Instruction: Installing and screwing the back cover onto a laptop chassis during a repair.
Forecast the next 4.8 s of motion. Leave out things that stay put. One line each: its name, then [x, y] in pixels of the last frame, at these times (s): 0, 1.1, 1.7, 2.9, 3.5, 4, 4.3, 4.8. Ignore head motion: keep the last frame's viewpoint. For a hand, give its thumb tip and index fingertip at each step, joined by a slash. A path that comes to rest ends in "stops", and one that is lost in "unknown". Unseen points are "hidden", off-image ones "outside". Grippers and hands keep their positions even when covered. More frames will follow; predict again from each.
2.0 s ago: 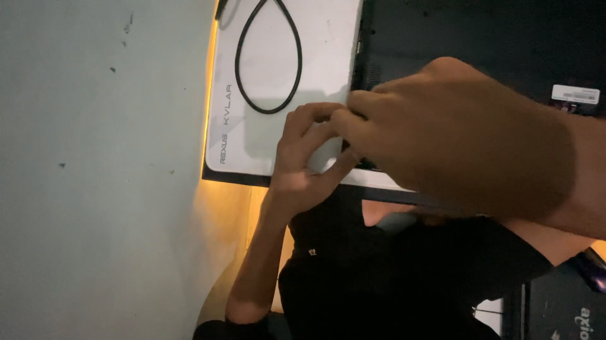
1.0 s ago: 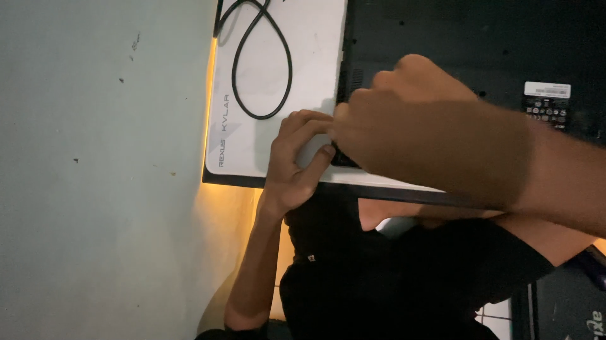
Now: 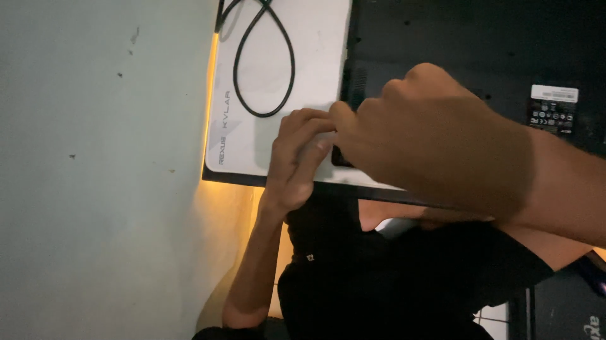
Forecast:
left hand: [326, 138]/[342, 131] [324, 137]/[339, 133] [325, 137]/[345, 130] [321, 143]/[340, 136] [324, 143]/[340, 136] [321, 142]/[344, 133] [327, 135]/[337, 131] [429, 176]/[431, 164]
right hand: [393, 162]/[402, 154] [366, 130]/[367, 137] [375, 141]/[373, 133] [358, 156]/[373, 129] [352, 152]/[365, 127] [361, 146]/[363, 126] [339, 143]/[347, 130] outside

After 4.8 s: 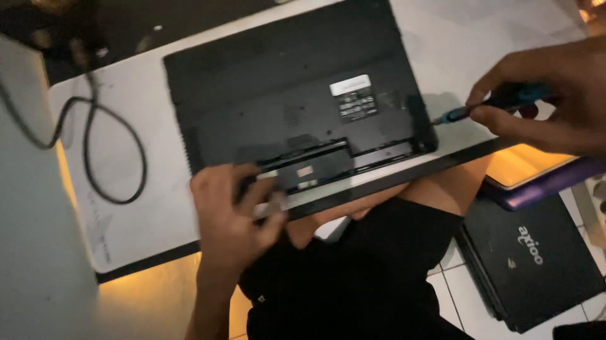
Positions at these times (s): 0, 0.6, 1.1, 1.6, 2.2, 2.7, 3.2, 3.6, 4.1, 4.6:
blue and black screwdriver: [497, 102] [495, 133] [488, 138] [484, 136] [482, 140] [492, 143] [511, 137] [502, 155] [486, 141] [488, 128]
left hand: [276, 197]/[272, 187] [429, 158]/[438, 132] [434, 163]/[435, 129] [432, 161]/[443, 134] [455, 146]/[454, 134] [468, 149]/[472, 132] [475, 141]/[485, 128] [479, 156]/[498, 127] [454, 142]/[460, 130] [457, 137]/[473, 115]
right hand: [473, 126]/[468, 107] [486, 148]/[479, 133] [477, 148]/[475, 130] [479, 149]/[476, 133] [465, 150]/[482, 130] [469, 155]/[503, 138] [486, 151]/[503, 122] [486, 163]/[499, 141] [462, 150]/[487, 129] [452, 137]/[487, 117]

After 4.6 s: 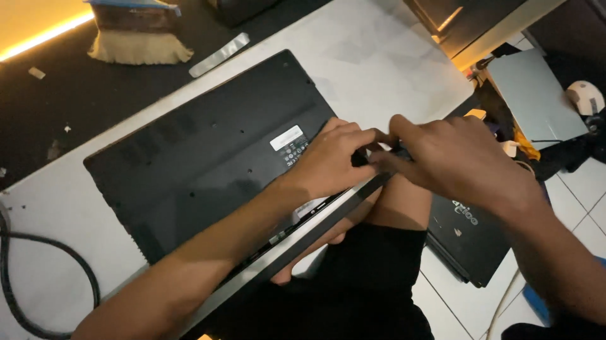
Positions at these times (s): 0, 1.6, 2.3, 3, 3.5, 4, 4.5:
black laptop with white label: [237, 168] [243, 175] [245, 169] [249, 173] [248, 174] [249, 176] [254, 174]
blue and black screwdriver: [402, 153] [395, 80] [354, 50] [348, 41] [290, 98] [262, 120] [265, 116]
left hand: [383, 165]/[388, 143] [257, 72]/[250, 64] [243, 74]/[236, 69] [202, 117]/[180, 107] [199, 118]/[182, 110] stops
right hand: [379, 167]/[399, 143] [391, 93]/[385, 65] [380, 43]/[388, 53] [360, 58]/[379, 71] [292, 113]/[275, 82] [269, 142]/[247, 121] [266, 131]/[256, 124]

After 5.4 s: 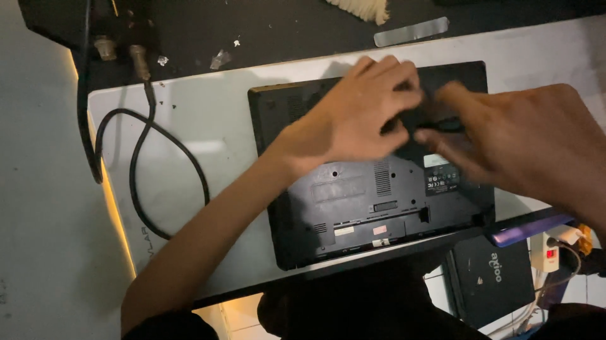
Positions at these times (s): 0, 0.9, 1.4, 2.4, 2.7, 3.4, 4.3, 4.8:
blue and black screwdriver: [447, 126] [444, 123] [441, 126] [443, 135] [444, 135] [447, 135] [442, 142] [439, 140]
left hand: [410, 131]/[418, 113] [403, 113]/[410, 116] [401, 111]/[406, 114] [391, 119]/[404, 114] [389, 122]/[401, 115] [395, 119]/[413, 121] [389, 114]/[405, 111] [396, 114]/[417, 107]
right hand: [428, 138]/[448, 112] [422, 121]/[474, 131] [439, 148]/[436, 116] [425, 137]/[465, 131] [424, 133]/[451, 121] [430, 137]/[471, 135] [427, 144]/[450, 139] [434, 157]/[451, 152]

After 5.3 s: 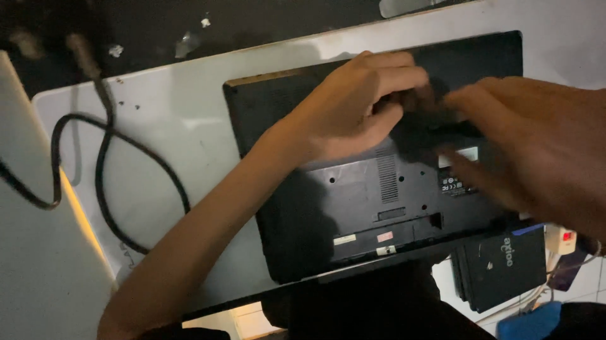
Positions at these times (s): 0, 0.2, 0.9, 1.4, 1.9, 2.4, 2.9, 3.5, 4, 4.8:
blue and black screwdriver: [459, 129] [472, 127] [477, 116] [480, 112] [455, 120] [464, 120] [467, 129] [443, 131] [430, 136] [478, 166]
left hand: [403, 106]/[425, 102] [403, 103]/[418, 114] [402, 104]/[418, 105] [400, 102]/[422, 110] [419, 171]/[416, 73] [418, 172]/[429, 70] [408, 145]/[432, 74] [401, 145]/[427, 75] stops
right hand: [449, 166]/[438, 115] [447, 134]/[472, 115] [453, 120]/[511, 127] [455, 145]/[476, 85] [446, 134]/[453, 109] [441, 135]/[466, 102] [439, 135]/[468, 112] [453, 147]/[447, 114] [451, 147]/[451, 131] [468, 183]/[451, 158]

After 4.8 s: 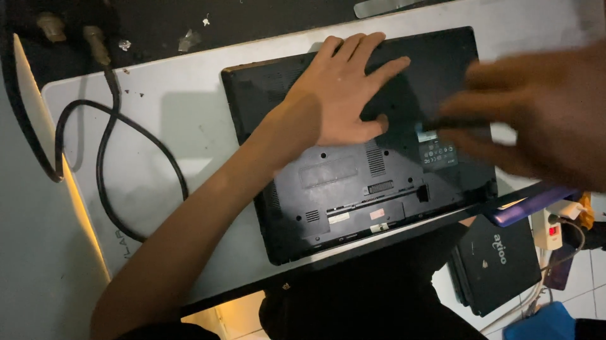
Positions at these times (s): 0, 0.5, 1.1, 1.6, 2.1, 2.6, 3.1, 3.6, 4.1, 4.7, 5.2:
blue and black screwdriver: [459, 124] [424, 148] [418, 152] [415, 149] [411, 149] [415, 150] [431, 145] [430, 145] [437, 144] [430, 149] [432, 153]
left hand: [389, 120]/[407, 55] [389, 120]/[408, 56] [357, 55]/[358, 43] [353, 56]/[354, 41] [357, 51]/[358, 43] [357, 54]/[360, 42] [375, 76]/[389, 50] [416, 163]/[414, 120] [412, 182]/[417, 139] [414, 168]/[416, 147] [411, 176]/[415, 141]
right hand: [452, 141]/[435, 120] [469, 171]/[417, 144] [418, 165]/[461, 167] [427, 169]/[414, 139] [423, 170]/[422, 137] [413, 172]/[420, 136] [416, 149]/[459, 140] [419, 170]/[421, 123] [422, 153]/[446, 137] [430, 171]/[421, 136] [417, 165]/[435, 139]

